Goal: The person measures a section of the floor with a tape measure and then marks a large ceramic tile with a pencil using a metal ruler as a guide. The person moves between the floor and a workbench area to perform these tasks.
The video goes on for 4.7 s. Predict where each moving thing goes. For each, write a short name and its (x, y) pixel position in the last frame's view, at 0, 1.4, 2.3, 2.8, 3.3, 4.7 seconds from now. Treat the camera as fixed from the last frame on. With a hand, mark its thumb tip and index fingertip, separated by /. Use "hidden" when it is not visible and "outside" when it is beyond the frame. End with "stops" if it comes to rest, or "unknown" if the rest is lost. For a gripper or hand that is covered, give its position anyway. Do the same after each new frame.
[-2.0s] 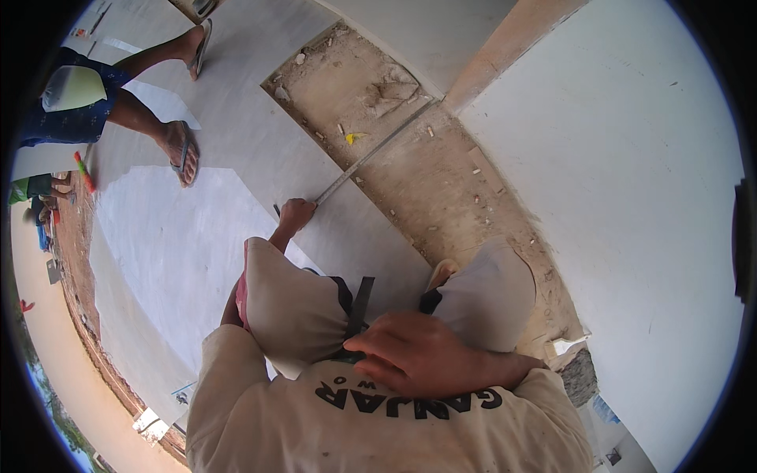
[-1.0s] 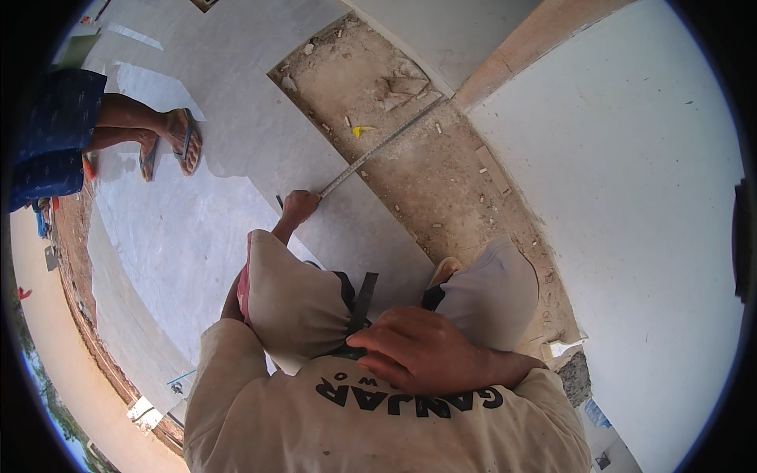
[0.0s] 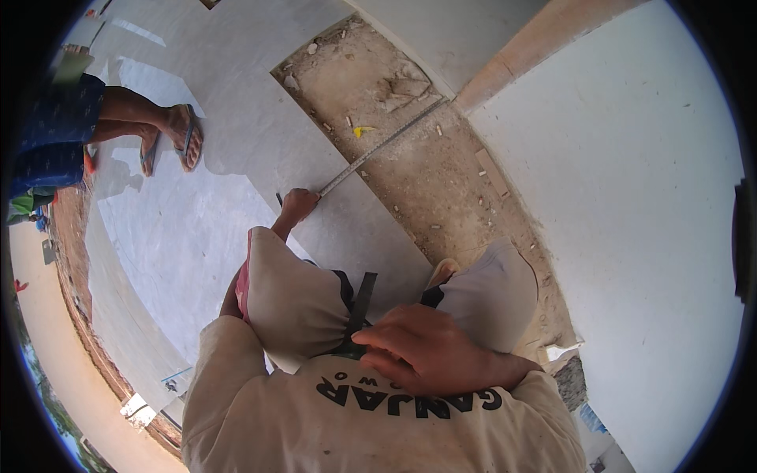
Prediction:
tape measure: (310, 199) (268, 144) (267, 140) stops
left hand: (318, 193)/(311, 206) (275, 138)/(269, 145) (273, 136)/(270, 136) stops
right hand: (367, 361)/(362, 338) (364, 343)/(361, 318) (368, 336)/(362, 314) (365, 333)/(361, 311) (362, 331)/(359, 310) (359, 331)/(355, 309)

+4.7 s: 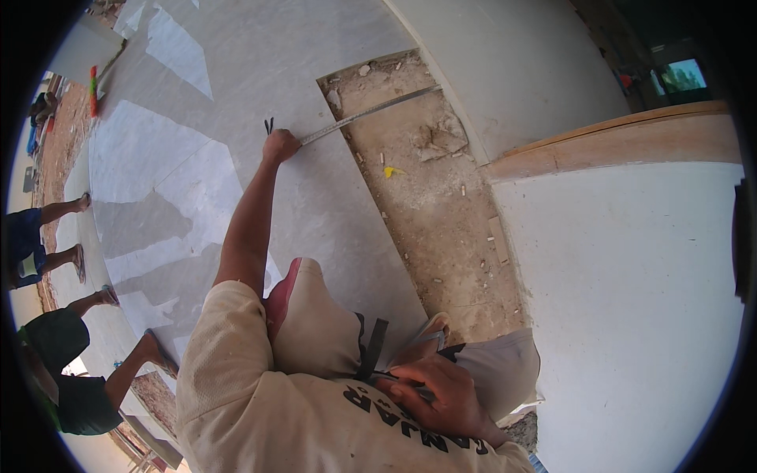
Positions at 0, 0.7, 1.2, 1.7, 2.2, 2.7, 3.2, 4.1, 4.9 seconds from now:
tape measure: (290, 144) (289, 144) (288, 163) (312, 207) (318, 208) stops
left hand: (295, 141)/(292, 144) (294, 142)/(290, 144) (294, 162)/(289, 163) (319, 208)/(312, 207) (324, 208)/(319, 206) stops
right hand: (395, 387)/(397, 369) (396, 386)/(398, 367) (398, 394)/(403, 376) (399, 405)/(404, 389) (405, 409)/(408, 393) (404, 410)/(408, 394) (402, 408)/(406, 391) stops

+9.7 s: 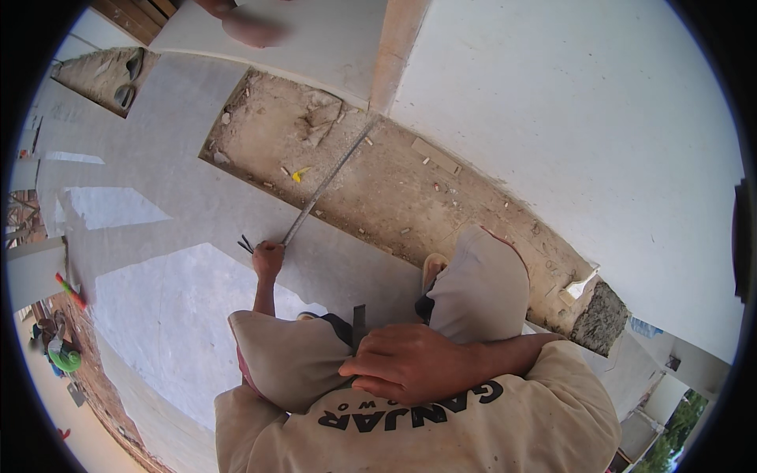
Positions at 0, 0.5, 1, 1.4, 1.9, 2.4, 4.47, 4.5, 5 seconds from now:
tape measure: (276, 248) (288, 253) (295, 257) stops
left hand: (280, 246)/(276, 248) (293, 251)/(287, 253) (301, 254)/(296, 258) stops

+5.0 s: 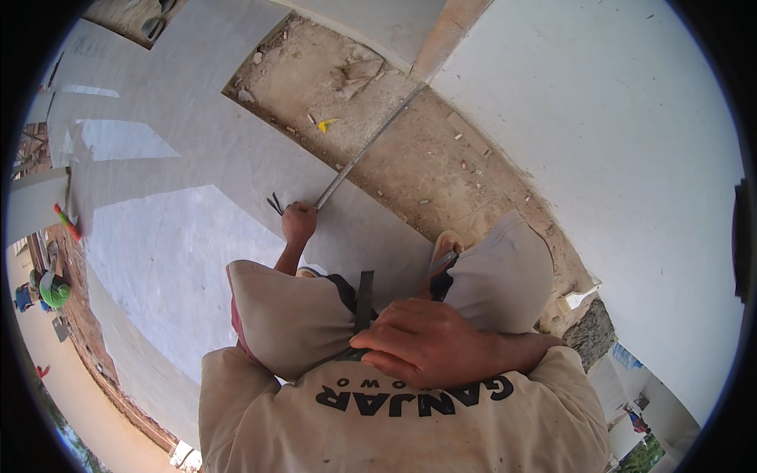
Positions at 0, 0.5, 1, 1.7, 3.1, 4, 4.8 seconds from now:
tape measure: (307, 212) (308, 212) (307, 213) (308, 212) (230, 272) (68, 285) hidden
left hand: (313, 209)/(307, 212) (313, 209)/(307, 212) (313, 210)/(307, 213) (314, 210)/(308, 213) (241, 268)/(237, 270) (65, 280)/(77, 285) unknown
right hand: (369, 358)/(364, 342) (369, 359)/(363, 343) (371, 360)/(364, 343) (369, 351)/(362, 331) (398, 250)/(401, 248) (460, 264)/(467, 266) outside

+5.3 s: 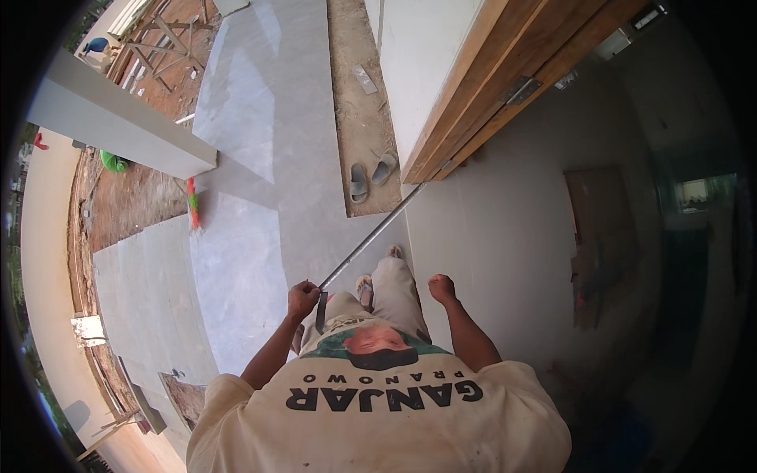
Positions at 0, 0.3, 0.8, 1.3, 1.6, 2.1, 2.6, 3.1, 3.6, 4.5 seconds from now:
tape measure: (311, 292) (309, 278) (315, 261) (305, 248) (303, 261) (343, 234) (383, 209) (488, 213) (575, 278) (613, 327)
pencil: hidden hidden (378, 156) (376, 150) (377, 190) (437, 254) (479, 303) (510, 344) (474, 376) (563, 396)
left hand: (316, 289)/(315, 290) (318, 274)/(312, 274) (326, 260)/(313, 257) (316, 250)/(304, 243) (317, 262)/(307, 255) (326, 234)/(317, 232) (388, 216)/(388, 212) (493, 229)/(489, 224) (578, 286)/(577, 283) (614, 332)/(612, 330)
right hand: (429, 280)/(430, 281) (409, 220)/(410, 223) (379, 159)/(382, 159) (374, 154)/(376, 155) (378, 191)/(379, 190) (433, 259)/(433, 257) (475, 304)/(472, 303) (505, 349)/(502, 349) (475, 375)/(470, 375) (564, 397)/(560, 396)

